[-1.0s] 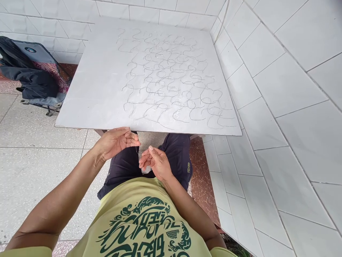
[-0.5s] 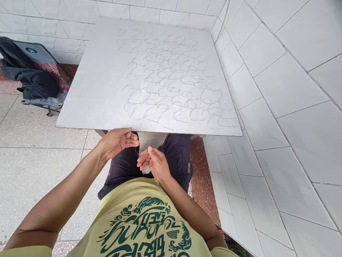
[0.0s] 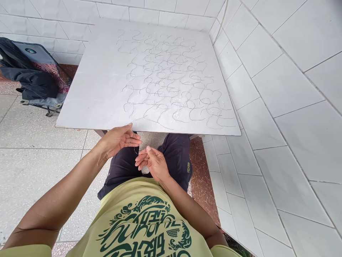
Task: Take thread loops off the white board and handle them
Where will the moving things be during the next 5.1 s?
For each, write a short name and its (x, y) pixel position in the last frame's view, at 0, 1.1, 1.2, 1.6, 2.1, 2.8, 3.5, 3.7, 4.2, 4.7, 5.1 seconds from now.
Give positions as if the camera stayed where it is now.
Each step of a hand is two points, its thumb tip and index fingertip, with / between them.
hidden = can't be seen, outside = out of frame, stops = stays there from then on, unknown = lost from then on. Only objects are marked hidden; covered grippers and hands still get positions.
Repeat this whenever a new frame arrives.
thin curved thread loop: (136, 148) (136, 132) (135, 131) (133, 131) (121, 124) (105, 108) (100, 102) stops
left hand: (133, 123)/(132, 135) (141, 143)/(141, 143) (140, 143)/(140, 142) (138, 141)/(138, 141) (128, 132)/(128, 133) (114, 119)/(116, 121) (108, 113)/(111, 115) (107, 113)/(110, 114) (103, 112)/(107, 113) stops
right hand: (149, 147)/(140, 154) (148, 141)/(141, 150) (148, 141)/(141, 149) (145, 141)/(143, 150) (148, 141)/(141, 152) (167, 152)/(165, 158) (162, 154)/(162, 160) (160, 153)/(161, 159) (159, 153)/(160, 159) (156, 153)/(156, 157) (155, 152)/(155, 157)

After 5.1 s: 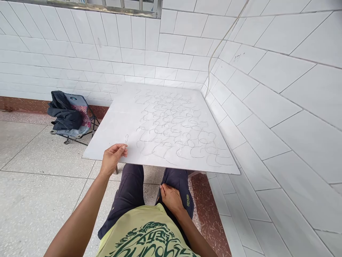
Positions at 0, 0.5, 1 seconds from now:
thin curved thread loop: (126, 140) (125, 122) hidden
left hand: (126, 146)/(127, 147) (125, 128)/(125, 128) (133, 112)/(133, 113)

